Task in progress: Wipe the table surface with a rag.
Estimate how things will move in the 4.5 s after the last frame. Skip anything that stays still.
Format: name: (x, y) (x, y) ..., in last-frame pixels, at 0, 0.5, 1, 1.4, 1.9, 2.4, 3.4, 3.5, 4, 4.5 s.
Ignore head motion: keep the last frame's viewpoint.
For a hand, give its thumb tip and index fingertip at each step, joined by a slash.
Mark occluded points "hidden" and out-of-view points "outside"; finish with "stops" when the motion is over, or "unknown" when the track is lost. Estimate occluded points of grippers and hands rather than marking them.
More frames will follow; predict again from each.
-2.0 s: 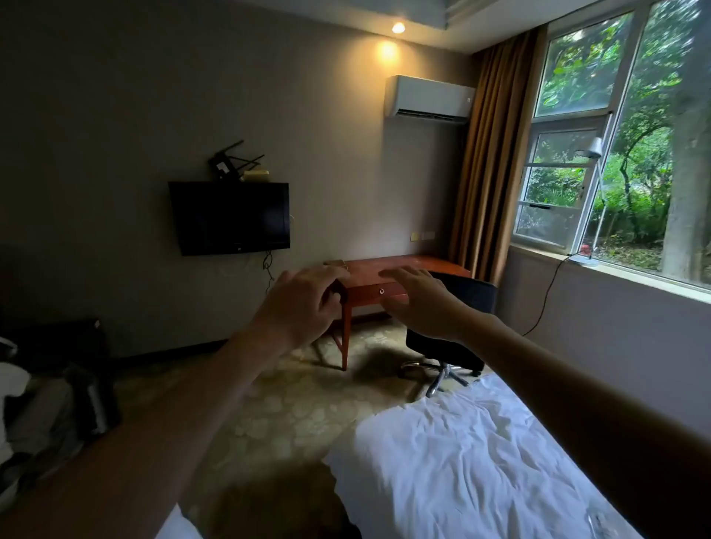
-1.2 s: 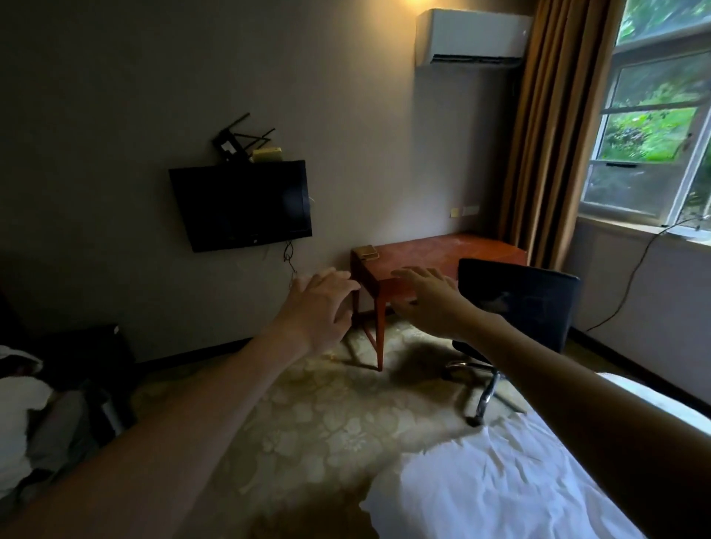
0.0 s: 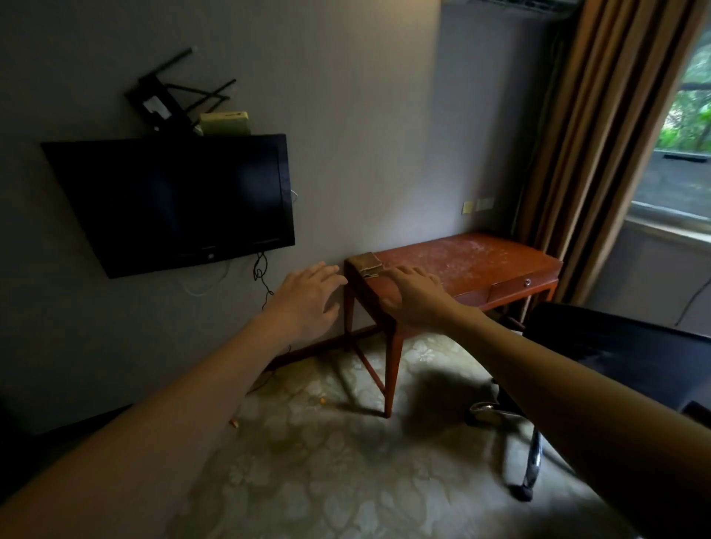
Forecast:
brown rag: (366, 264) (366, 264) (366, 264) (366, 264) (366, 264) (366, 264) (366, 261) (366, 262) (365, 260) (368, 248)
left hand: (339, 302)/(347, 274) (336, 257)/(342, 241) (343, 228)/(347, 216) (339, 231)/(344, 224) (348, 229)/(354, 223) (359, 246)/(363, 243) (363, 257)/(367, 254) (362, 258)/(366, 254) (363, 257)/(371, 246) (371, 244)/(370, 245)
right hand: (379, 298)/(378, 269) (364, 252)/(364, 233) (368, 231)/(369, 224) (358, 234)/(361, 228) (360, 226)/(364, 230) (370, 246)/(374, 243) (364, 257)/(375, 256) (365, 257)/(374, 256) (371, 252)/(370, 252) (380, 240)/(378, 239)

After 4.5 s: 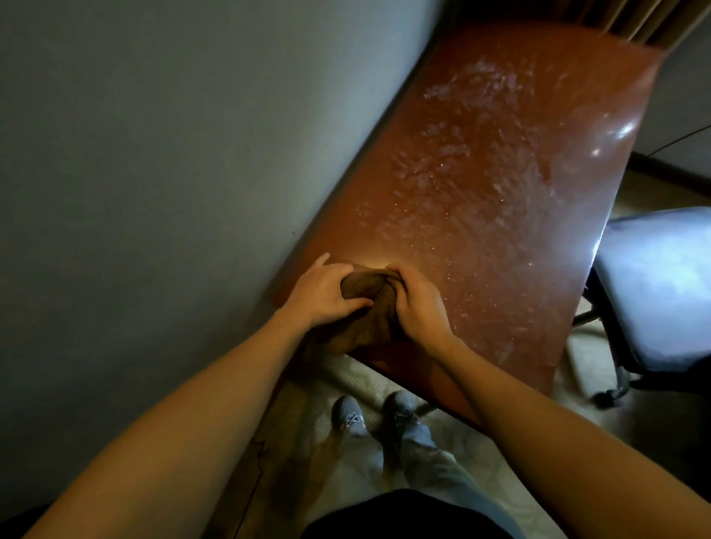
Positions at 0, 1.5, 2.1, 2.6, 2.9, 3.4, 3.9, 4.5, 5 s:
brown rag: (364, 308) (433, 347) (442, 353) (445, 356) (446, 357) (449, 370) (460, 355) (457, 368) (462, 386)
left hand: (375, 300)/(360, 286) (430, 353)/(433, 325) (450, 324)/(441, 337) (449, 339)/(438, 315) (428, 351)/(435, 321) (423, 337)/(439, 312) (438, 363)/(450, 335) (442, 359)/(447, 353) (464, 346)/(465, 349)
right hand: (395, 279)/(382, 272) (433, 366)/(450, 338) (473, 337)/(466, 340) (481, 339)/(473, 352) (480, 355)/(501, 341) (495, 369)/(485, 358) (486, 378)/(491, 358) (483, 376)/(487, 376) (505, 368)/(498, 381)

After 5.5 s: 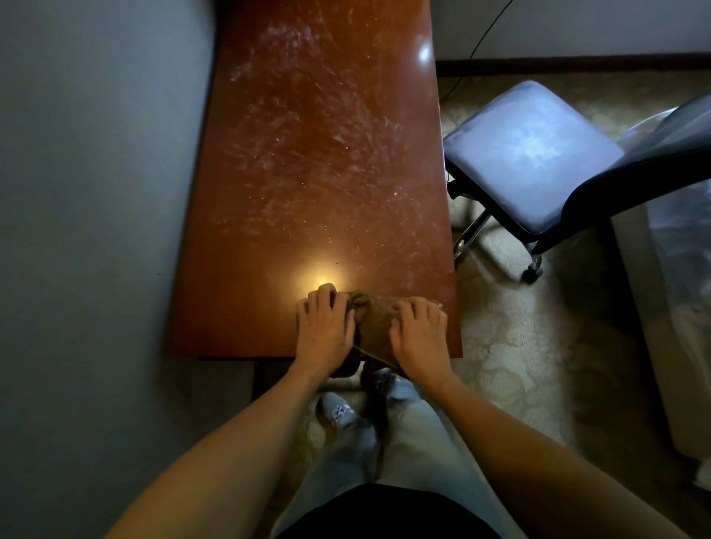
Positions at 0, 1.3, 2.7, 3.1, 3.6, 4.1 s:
brown rag: (372, 327) (401, 270) (389, 190) (390, 157) (390, 124) (392, 98)
left hand: (349, 314)/(344, 307) (398, 262)/(393, 248) (382, 177)/(381, 160) (381, 145)/(381, 129) (382, 108)/(379, 95) (383, 83)/(377, 71)
right hand: (396, 322)/(399, 307) (403, 275)/(423, 245) (395, 188)/(410, 163) (394, 153)/(408, 133) (394, 117)/(404, 96) (395, 89)/(400, 70)

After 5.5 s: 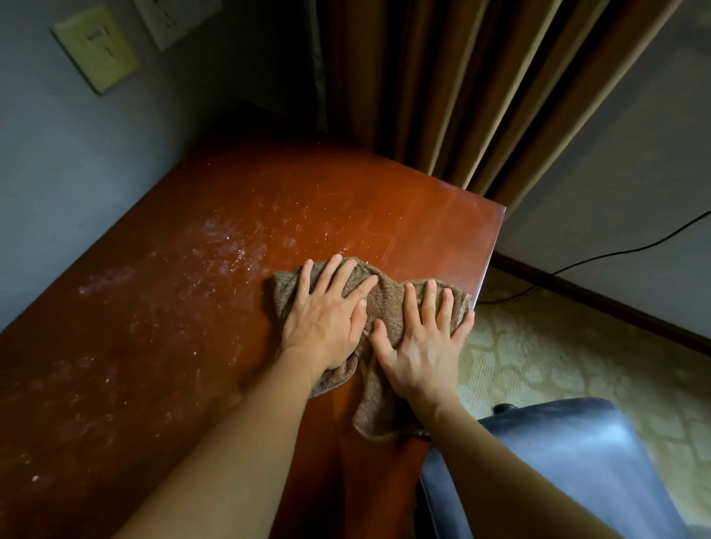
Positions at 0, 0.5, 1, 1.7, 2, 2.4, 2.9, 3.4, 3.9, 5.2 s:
brown rag: (373, 331) (381, 305) (394, 263) (407, 215) (410, 200) (415, 195) (407, 250) (375, 341) (318, 462) outside
left hand: (362, 300)/(372, 271) (373, 274)/(384, 247) (391, 232)/(399, 209) (405, 183)/(412, 166) (410, 164)/(416, 155) (413, 163)/(416, 148) (406, 224)/(409, 198) (369, 317)/(370, 283) (304, 445)/(304, 396) outside
right hand: (379, 323)/(412, 289) (388, 293)/(420, 263) (404, 250)/(431, 224) (418, 199)/(442, 180) (422, 181)/(442, 172) (426, 176)/(451, 158) (421, 239)/(447, 218) (386, 333)/(416, 301) (326, 453)/(360, 399) outside

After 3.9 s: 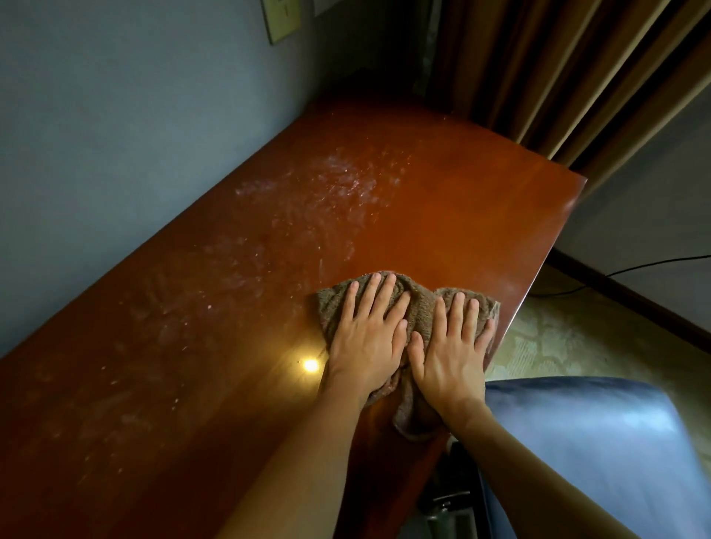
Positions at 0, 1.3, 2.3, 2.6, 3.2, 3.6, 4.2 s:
brown rag: (407, 340) (206, 471) (86, 423) (62, 390) (49, 355) (59, 377) (118, 459)
left hand: (402, 320)/(401, 289) (182, 464)/(180, 423) (50, 413)/(56, 381) (27, 379)/(34, 351) (7, 336)/(18, 321) (21, 367)/(21, 340) (93, 452)/(91, 417)
right hand: (414, 334)/(441, 305) (206, 462)/(234, 399) (76, 410)/(103, 353) (50, 376)/(75, 324) (26, 335)/(56, 295) (46, 362)/(66, 312) (117, 447)/(139, 387)

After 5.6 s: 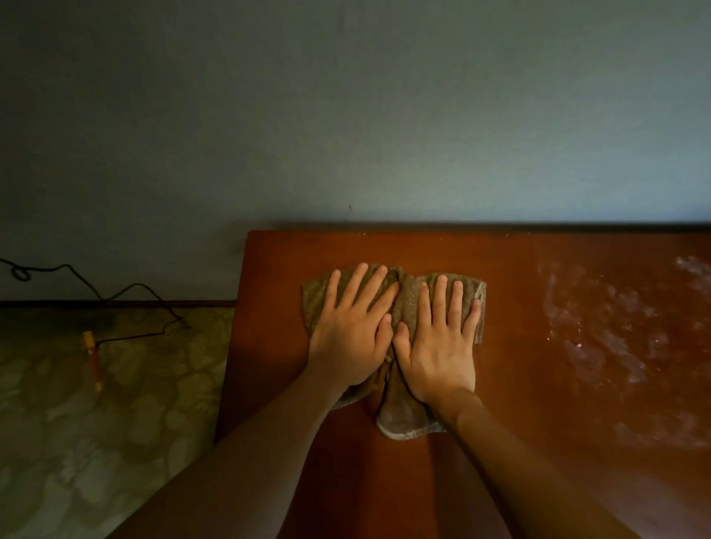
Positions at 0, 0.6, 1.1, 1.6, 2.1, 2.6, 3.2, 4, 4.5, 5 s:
brown rag: (394, 337) (396, 274) (396, 263) (416, 326) (455, 414) (503, 501) (549, 449) (591, 358) (611, 306) (619, 275)
left hand: (386, 315)/(389, 285) (387, 246)/(389, 225) (391, 237)/(389, 218) (414, 306)/(416, 275) (457, 395)/(464, 356) (509, 479)/(515, 434) (560, 424)/(569, 388) (604, 334)/(607, 305) (623, 279)/(621, 255) (635, 244)/(629, 225)
right hand: (401, 324)/(428, 289) (404, 256)/(430, 228) (407, 245)/(429, 221) (429, 319)/(457, 289) (468, 414)/(504, 386) (519, 504)/(556, 477) (564, 453)/(600, 427) (607, 357)/(636, 337) (629, 300)/(655, 283) (644, 262)/(666, 244)

